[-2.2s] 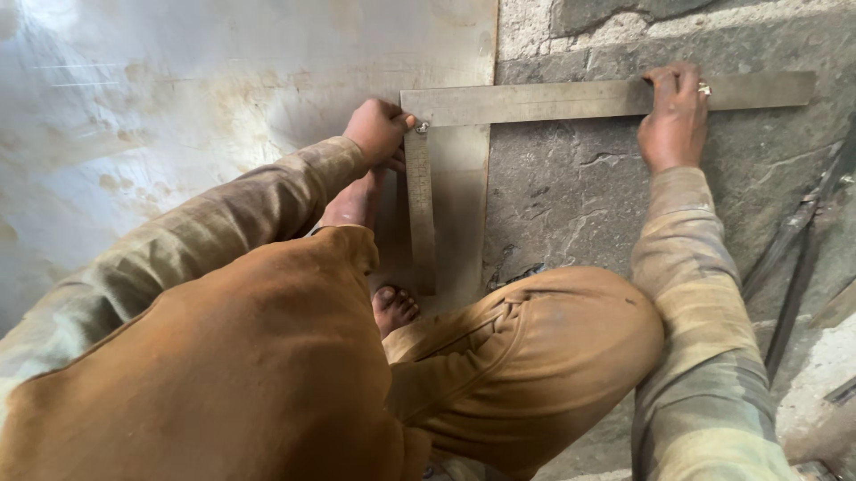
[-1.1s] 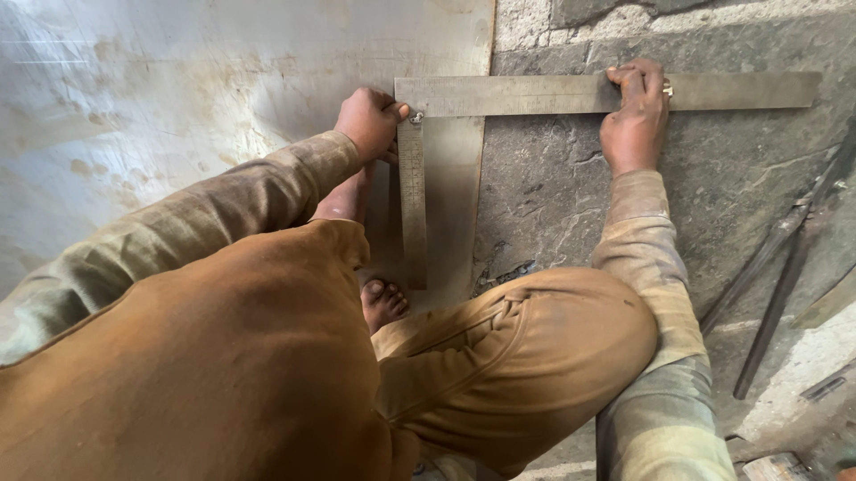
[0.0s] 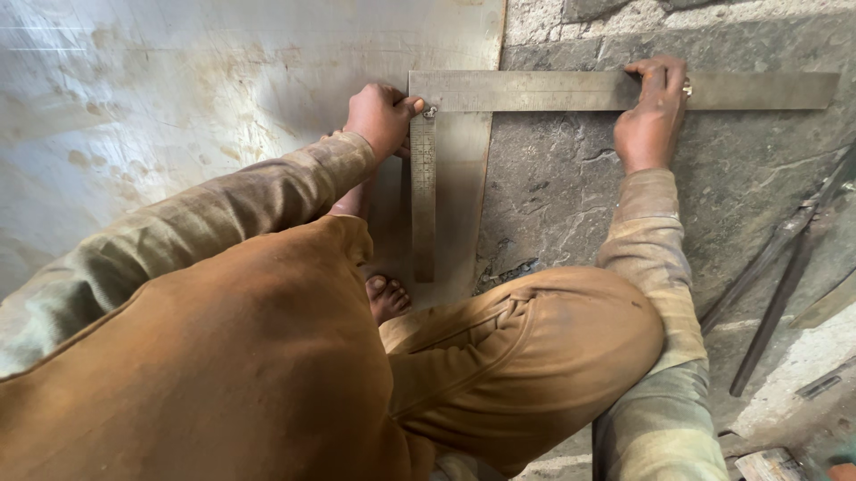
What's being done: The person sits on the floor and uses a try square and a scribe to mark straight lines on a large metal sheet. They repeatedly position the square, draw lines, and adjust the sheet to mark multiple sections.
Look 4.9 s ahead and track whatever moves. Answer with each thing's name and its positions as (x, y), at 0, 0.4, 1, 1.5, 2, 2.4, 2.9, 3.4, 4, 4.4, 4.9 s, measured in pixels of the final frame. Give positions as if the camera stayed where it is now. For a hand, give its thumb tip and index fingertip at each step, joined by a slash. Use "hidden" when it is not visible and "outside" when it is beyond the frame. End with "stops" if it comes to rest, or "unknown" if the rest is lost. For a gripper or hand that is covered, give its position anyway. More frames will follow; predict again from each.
steel L-shaped try square: (575, 91) (576, 90) (565, 93) (563, 91) (558, 93) (563, 90) (581, 29) outside outside outside outside
thin metal scribe: (686, 88) (687, 88) (561, 39) (415, 61) (414, 65) (463, 1) (713, 52) (606, 106) (495, 162) (483, 172) (480, 176)
left hand: (423, 99)/(415, 113) (424, 100)/(416, 113) (422, 98)/(411, 110) (425, 99)/(411, 107) (424, 101)/(409, 111) (424, 97)/(410, 106) (428, 9)/outside outside outside outside outside
right hand: (652, 102)/(635, 79) (653, 99)/(636, 78) (566, 43)/(554, 31) (423, 64)/(423, 50) (419, 65)/(417, 51) (448, 30)/(448, 40) (653, 88)/(661, 32) (525, 48)/outside (455, 108)/(501, 101) (447, 122)/(487, 112) (445, 118)/(490, 118)

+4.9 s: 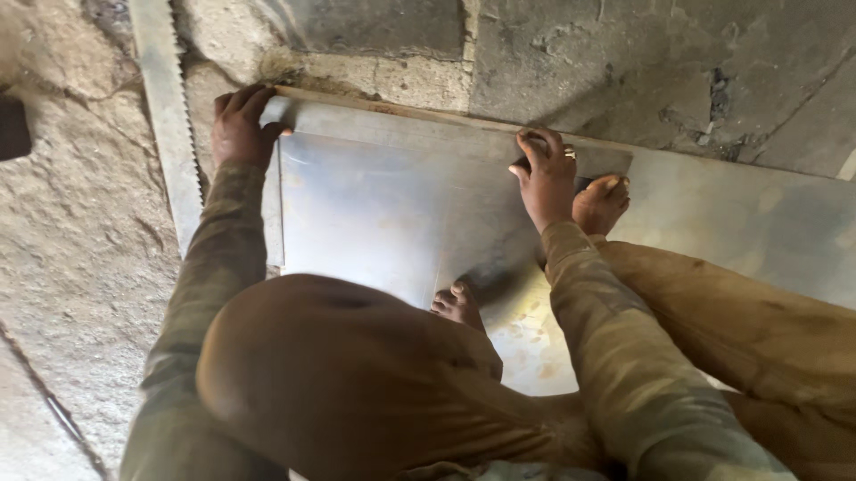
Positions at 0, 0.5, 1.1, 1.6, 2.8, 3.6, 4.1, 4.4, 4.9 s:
steel L-shaped try square: (428, 135) (429, 136) (411, 133) (415, 130) (430, 134) (405, 128) (396, 127) (363, 129) (349, 123)
thin metal scribe: (568, 152) (567, 147) (568, 146) (569, 143) (571, 145) (447, 113) (365, 93) (300, 93) (396, 107)
left hand: (285, 130)/(272, 90) (284, 131)/(271, 89) (293, 133)/(275, 91) (291, 125)/(278, 85) (285, 131)/(275, 93) (282, 110)/(275, 88) (288, 102)/(283, 80) (291, 108)/(281, 82) (299, 107)/(290, 92)
right hand: (509, 171)/(520, 136) (510, 164)/(519, 137) (512, 166)/(520, 141) (512, 166)/(520, 139) (513, 163)/(527, 131) (455, 122)/(438, 115) (369, 98)/(361, 87) (307, 82)/(300, 85) (294, 79)/(294, 78)

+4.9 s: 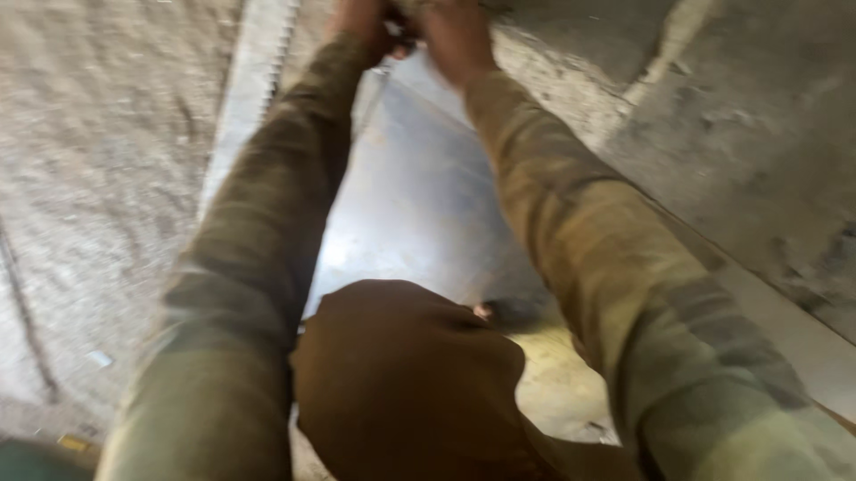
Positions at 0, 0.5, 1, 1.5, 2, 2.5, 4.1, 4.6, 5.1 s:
steel L-shaped try square: (448, 96) (510, 135) (537, 149) (522, 154) (516, 150) (514, 149) (523, 155) (506, 144) (446, 115)
thin metal scribe: (521, 110) (613, 172) (666, 233) (660, 236) (670, 233) (665, 233) (673, 232) (542, 130) (415, 48)
left hand: (405, 54)/(403, 34) (401, 43)/(392, 18) (387, 48)/(388, 6) (369, 82)/(379, 30) (387, 88)/(392, 40) (386, 85)/(395, 39) (386, 48)/(394, 34) (391, 57)/(400, 26) (399, 59)/(403, 34)
right hand: (422, 25)/(422, 23) (626, 182)/(620, 179) (599, 231)/(629, 202) (595, 230)/(620, 203) (602, 233)/(620, 210) (597, 233)/(617, 209) (596, 230)/(624, 206) (544, 145)/(532, 126) (423, 47)/(414, 40)

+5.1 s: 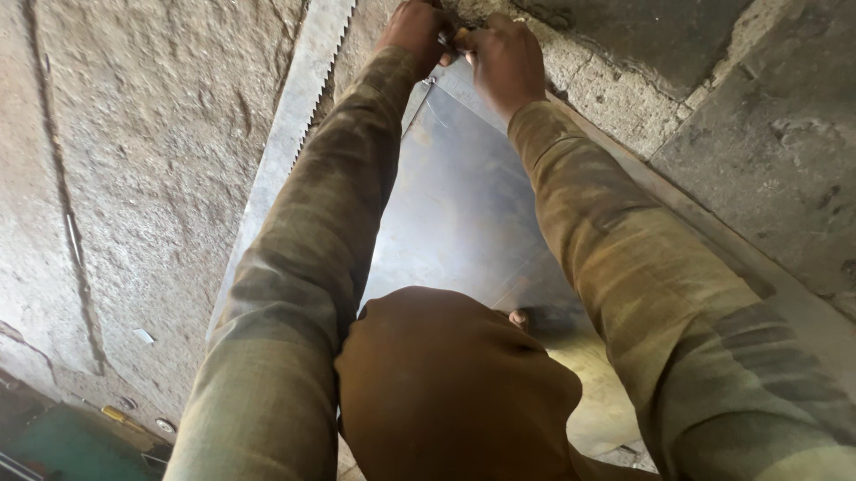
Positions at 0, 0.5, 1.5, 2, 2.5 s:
steel L-shaped try square: (488, 115) (540, 142) (531, 216) (525, 201) (522, 197)
thin metal scribe: (463, 47) (633, 161) (669, 291) (668, 275) (670, 275)
left hand: (445, 59)/(450, 34) (432, 50)/(424, 49) (401, 149)/(412, 103) (411, 141)/(418, 101) (407, 136)/(414, 98)
right hand: (471, 47)/(462, 39) (625, 167)/(604, 161) (606, 286)/(632, 261) (608, 284)/(621, 256) (607, 285)/(622, 255)

